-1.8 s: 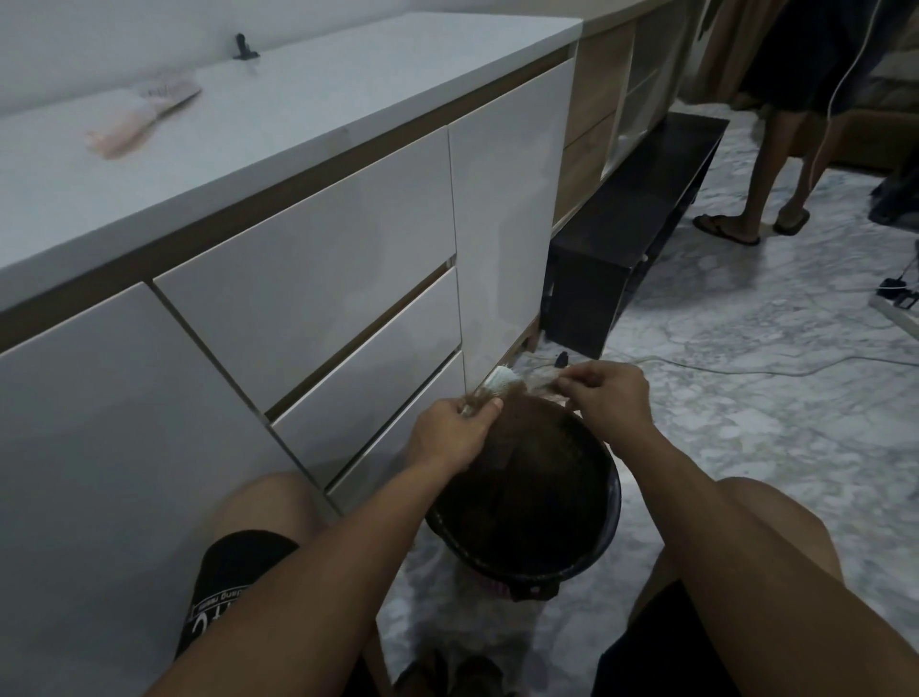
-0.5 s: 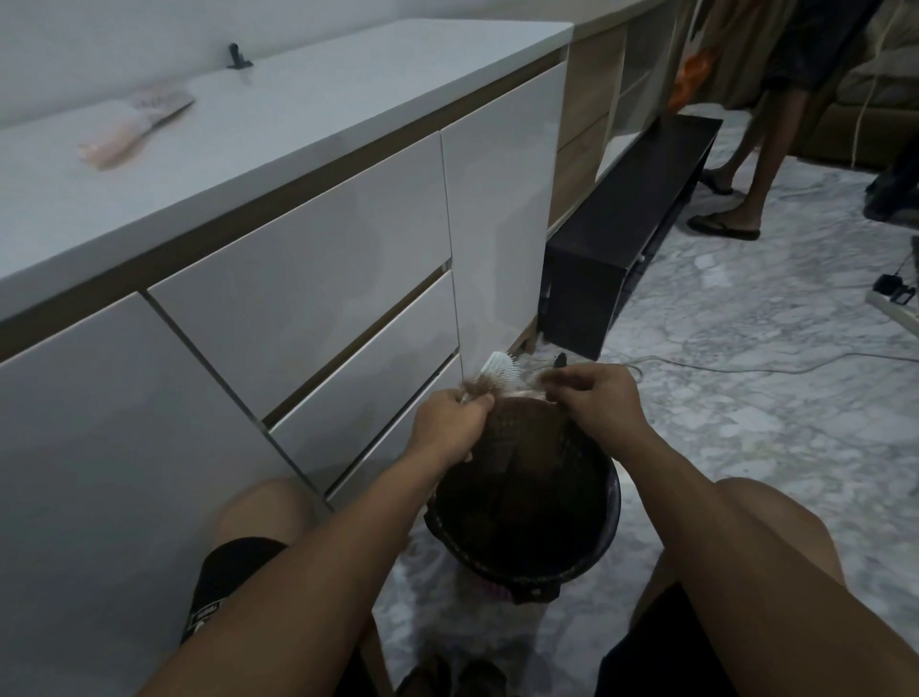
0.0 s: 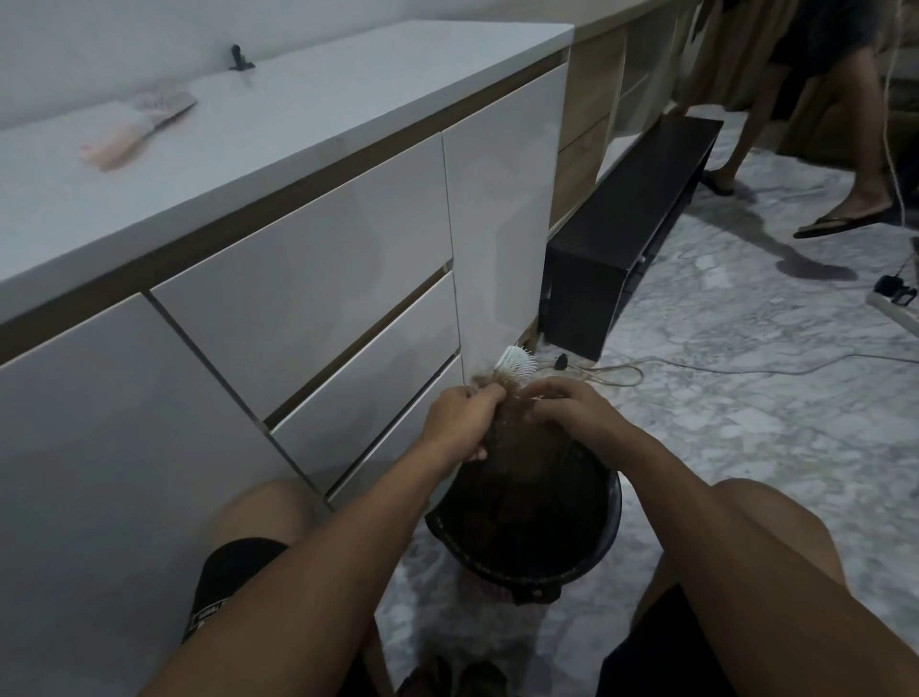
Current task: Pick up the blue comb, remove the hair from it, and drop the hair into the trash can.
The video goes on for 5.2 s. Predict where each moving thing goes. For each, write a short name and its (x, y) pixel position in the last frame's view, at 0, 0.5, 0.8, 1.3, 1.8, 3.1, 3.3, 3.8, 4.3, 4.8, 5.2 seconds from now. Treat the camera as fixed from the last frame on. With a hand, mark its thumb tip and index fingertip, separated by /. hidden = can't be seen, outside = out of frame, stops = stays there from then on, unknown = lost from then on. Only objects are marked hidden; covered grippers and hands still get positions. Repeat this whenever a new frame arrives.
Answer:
light blue comb: (498, 377) (495, 378) (501, 379) (507, 390) (502, 396) (497, 415) (493, 409) (503, 395) (501, 388) (510, 417) (484, 447)
clump of brown hair: (504, 388) (511, 391) (514, 391) (527, 399) (530, 401) (551, 405) (549, 406) hidden hidden hidden hidden
left hand: (498, 388)/(496, 412) (499, 379)/(495, 412) (507, 385)/(499, 414) (513, 391)/(498, 422) (512, 401)/(500, 431) (506, 411)/(492, 444) (499, 404)/(485, 436) (510, 390)/(498, 421) (513, 384)/(496, 413) (523, 411)/(502, 435) (491, 421)/(501, 438)
right hand: (525, 415)/(517, 399) (538, 415)/(533, 424) (535, 427)/(521, 419) (547, 407)/(541, 408) (546, 410)/(542, 391) (578, 393)/(566, 386) (579, 397)/(565, 390) (535, 438)/(545, 378) (526, 433)/(535, 392) (568, 420)/(553, 411) (508, 442)/(506, 413)

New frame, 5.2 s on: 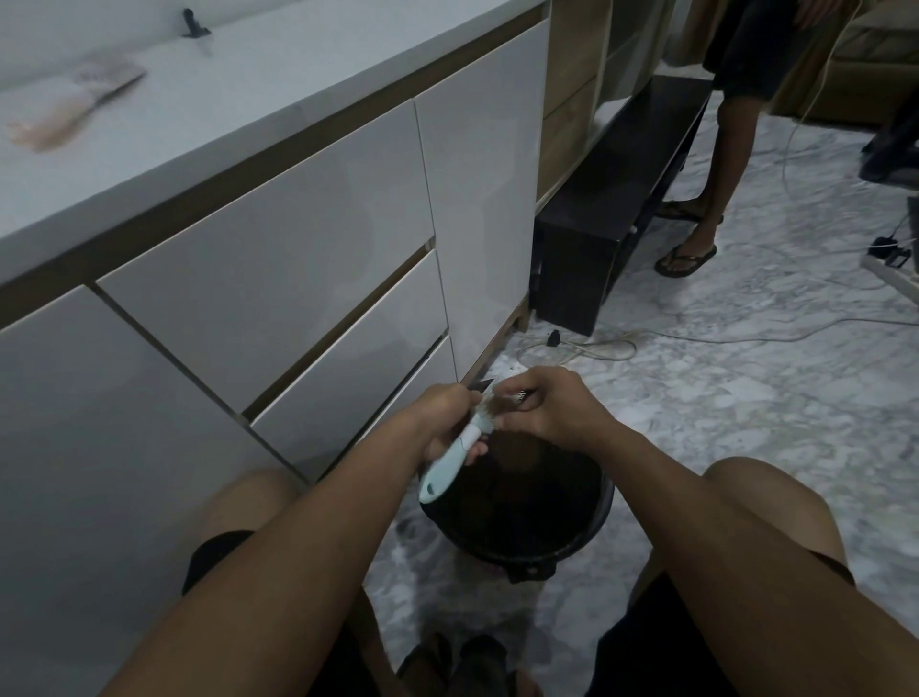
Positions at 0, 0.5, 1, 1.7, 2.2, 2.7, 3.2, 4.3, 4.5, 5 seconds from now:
light blue comb: (472, 430) (475, 430) (464, 411) (497, 395) (507, 384) (472, 353) (497, 374) (479, 391) (489, 401) (491, 403)
left hand: (479, 403)/(489, 421) (481, 400)/(491, 421) (472, 390)/(462, 398) (496, 372)/(491, 393) (505, 361)/(499, 378) (466, 342)/(468, 362) (492, 353)/(491, 371) (473, 395)/(474, 392) (490, 405)/(495, 403) (484, 412)/(482, 401)
right hand: (495, 425)/(493, 394) (569, 399)/(551, 390) (583, 396)/(586, 399) (592, 408)/(586, 405) (529, 418)/(509, 380) (536, 379)/(532, 396) (516, 406)/(504, 362) (523, 394)/(520, 385) (506, 380)/(522, 376) (534, 367)/(535, 378)

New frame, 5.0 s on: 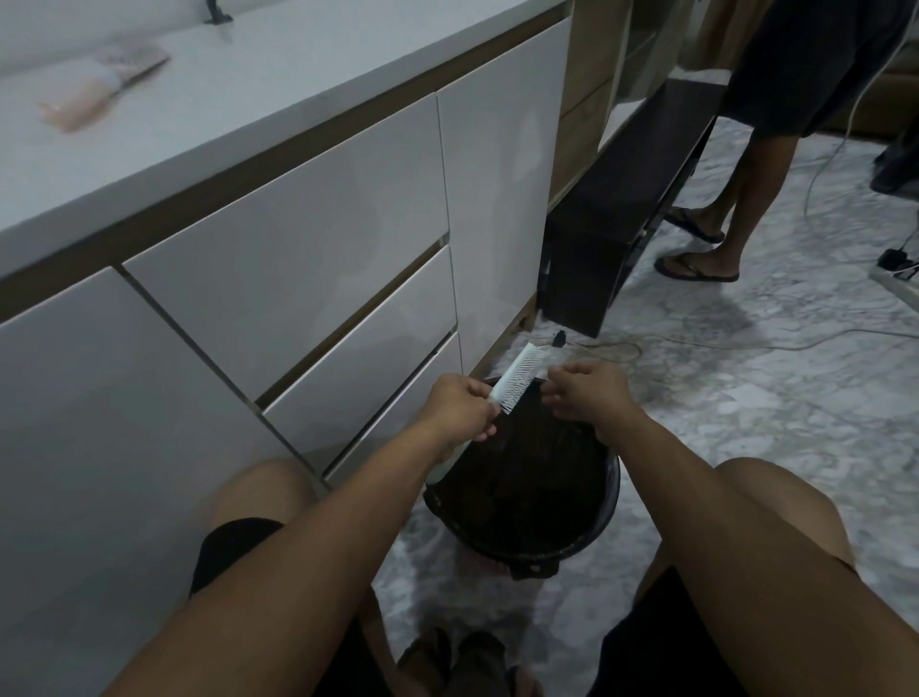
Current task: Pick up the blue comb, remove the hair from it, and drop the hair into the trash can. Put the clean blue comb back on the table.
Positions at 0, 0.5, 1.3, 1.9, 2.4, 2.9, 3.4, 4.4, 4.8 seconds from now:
light blue comb: (503, 400) (501, 400) (499, 415) (487, 413) (489, 410) (497, 412) (498, 414) (328, 100) outside
left hand: (496, 408)/(493, 398) (495, 417)/(496, 401) (493, 442)/(491, 419) (485, 403)/(494, 417) (485, 409)/(492, 412) (501, 421)/(493, 402) (488, 438)/(493, 409) (307, 174)/(302, 153) (57, 42)/(67, 28)
right hand: (547, 365)/(547, 376) (526, 375)/(526, 400) (547, 359)/(553, 378) (506, 405)/(526, 358) (546, 362)/(543, 365) (536, 359)/(545, 352) (552, 359)/(554, 362) (389, 15)/outside outside

